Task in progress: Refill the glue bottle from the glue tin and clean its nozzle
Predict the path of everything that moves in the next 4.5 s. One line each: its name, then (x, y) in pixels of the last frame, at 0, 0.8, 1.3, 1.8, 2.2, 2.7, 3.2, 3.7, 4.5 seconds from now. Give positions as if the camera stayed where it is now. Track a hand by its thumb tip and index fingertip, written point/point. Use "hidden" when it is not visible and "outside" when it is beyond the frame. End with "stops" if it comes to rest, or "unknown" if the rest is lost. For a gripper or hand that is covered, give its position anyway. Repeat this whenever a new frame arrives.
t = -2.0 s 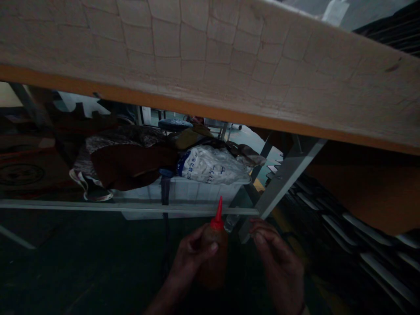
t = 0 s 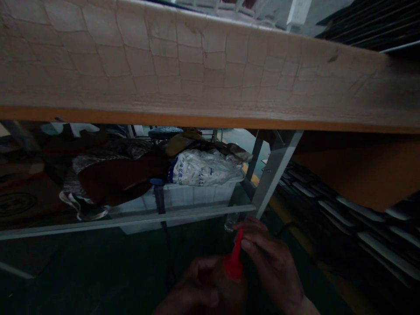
amber glue squeeze bottle with red nozzle: (228, 287) (215, 256) (217, 258) (215, 255) (211, 254) (216, 252) (212, 253) (213, 251) (213, 256)
left hand: (222, 304)/(237, 272) (222, 268)/(211, 235) (222, 267)/(212, 236) (223, 262)/(216, 236) (217, 252)/(210, 233) (219, 260)/(210, 232) (217, 255)/(211, 233) (214, 260)/(210, 233) (222, 267)/(215, 236)
right hand: (243, 241)/(236, 248) (233, 236)/(230, 237) (236, 231)/(236, 236) (231, 230)/(227, 234) (228, 242)/(223, 245) (231, 230)/(228, 231) (225, 239)/(219, 241) (231, 228)/(230, 235) (231, 229)/(232, 236)

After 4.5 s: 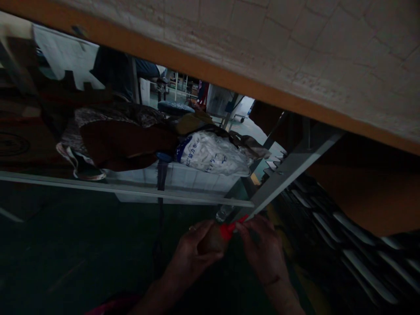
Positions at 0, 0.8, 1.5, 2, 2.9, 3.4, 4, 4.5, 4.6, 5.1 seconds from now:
amber glue squeeze bottle with red nozzle: (213, 242) (211, 237) (209, 243) (208, 245) (208, 234) (199, 233) (208, 245) (207, 261) stops
left hand: (220, 254)/(217, 223) (220, 249)/(216, 218) (220, 245)/(213, 220) (219, 247)/(216, 223) (212, 242)/(208, 215) (208, 230)/(203, 210) (218, 250)/(215, 220) (208, 268)/(218, 232) (213, 269)/(220, 233) (207, 258)/(216, 227)
right hand: (240, 221)/(237, 228) (229, 233)/(229, 241) (229, 234)/(224, 236) (226, 237)/(223, 238) (225, 230)/(220, 234) (233, 234)/(229, 237) (229, 233)/(223, 237) (228, 248)/(226, 253) (228, 247)/(226, 252) (241, 254)/(240, 263)

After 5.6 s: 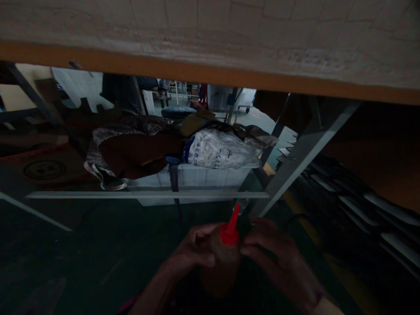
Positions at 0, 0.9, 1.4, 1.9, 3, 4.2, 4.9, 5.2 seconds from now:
amber glue squeeze bottle with red nozzle: (222, 258) (221, 263) (214, 260) (214, 269) (217, 253) (220, 230) stops
left hand: (214, 265)/(231, 226) (214, 292)/(230, 236) (202, 269)/(219, 224) (206, 294)/(225, 243) (216, 269)/(222, 225) (231, 242)/(220, 213) (231, 241)/(220, 213) (228, 236)/(217, 211)
right hand: (242, 248)/(244, 255) (237, 264)/(242, 273) (270, 255)/(269, 273) (236, 271)/(239, 282) (231, 251)/(235, 260) (236, 231)/(238, 238) (234, 229)/(237, 236) (236, 227)/(236, 231)

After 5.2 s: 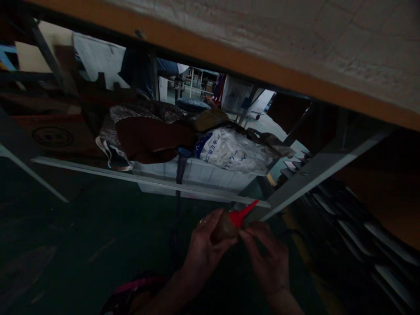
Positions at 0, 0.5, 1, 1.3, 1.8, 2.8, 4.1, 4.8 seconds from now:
amber glue squeeze bottle with red nozzle: (224, 229) (224, 227) (224, 230) (224, 230) (224, 232) (231, 252) (228, 240) (222, 230)
left hand: (232, 237)/(224, 211) (231, 239)/(225, 212) (237, 242)/(227, 212) (236, 239)/(226, 211) (235, 236)/(224, 210) (222, 246)/(233, 225) (239, 253)/(235, 220) (230, 241)/(223, 211)
right hand: (244, 231)/(243, 235) (237, 228)/(237, 240) (243, 235)/(243, 248) (244, 233)/(244, 248) (241, 231)/(243, 245) (248, 241)/(249, 257) (262, 237)/(260, 246) (271, 231)/(266, 250)

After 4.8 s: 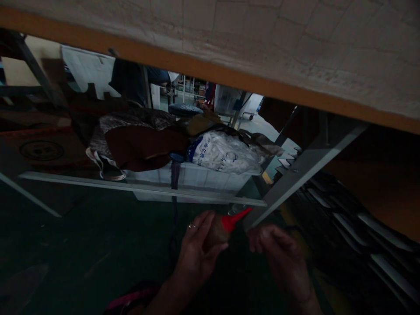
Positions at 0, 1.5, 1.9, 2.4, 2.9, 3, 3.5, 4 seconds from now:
amber glue squeeze bottle with red nozzle: (216, 234) (223, 239) (218, 240) (222, 239) (218, 238) (220, 236) (222, 263) (226, 273)
left hand: (225, 244)/(216, 214) (227, 248)/(222, 221) (227, 245)/(218, 219) (224, 246)/(220, 221) (223, 244)/(216, 218) (221, 244)/(217, 218) (218, 260)/(230, 235) (218, 275)/(234, 245)
right hand: (260, 230)/(258, 249) (249, 226)/(244, 234) (250, 230)/(245, 234) (247, 223)/(244, 229) (248, 224)/(242, 228) (246, 221)/(241, 224) (254, 229)/(248, 232) (282, 256)/(283, 276)

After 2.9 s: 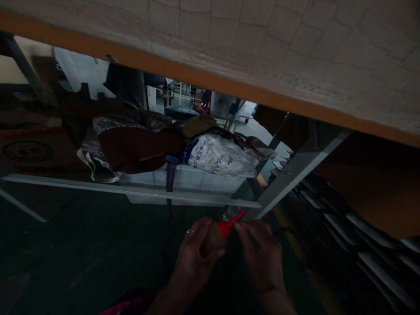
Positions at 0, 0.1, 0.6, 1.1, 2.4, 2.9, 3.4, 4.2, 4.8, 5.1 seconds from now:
amber glue squeeze bottle with red nozzle: (213, 240) (215, 238) (217, 264) (221, 274) (208, 273) (206, 264) (209, 266) (209, 275) (209, 262) (206, 256)
left hand: (219, 246)/(212, 220) (216, 246)/(212, 220) (213, 261)/(225, 236) (213, 276)/(228, 247) (207, 301)/(222, 247) (197, 278)/(215, 233) (204, 282)/(219, 236) (201, 302)/(223, 253) (201, 278)/(216, 232) (201, 270)/(213, 228)
right hand: (242, 226)/(237, 229) (240, 223)/(236, 226) (248, 230)/(243, 233) (274, 255)/(275, 274) (230, 270)/(226, 281) (246, 254)/(246, 273) (229, 256)/(225, 264) (230, 282)/(229, 294) (232, 257)/(232, 271) (236, 245)/(232, 250)

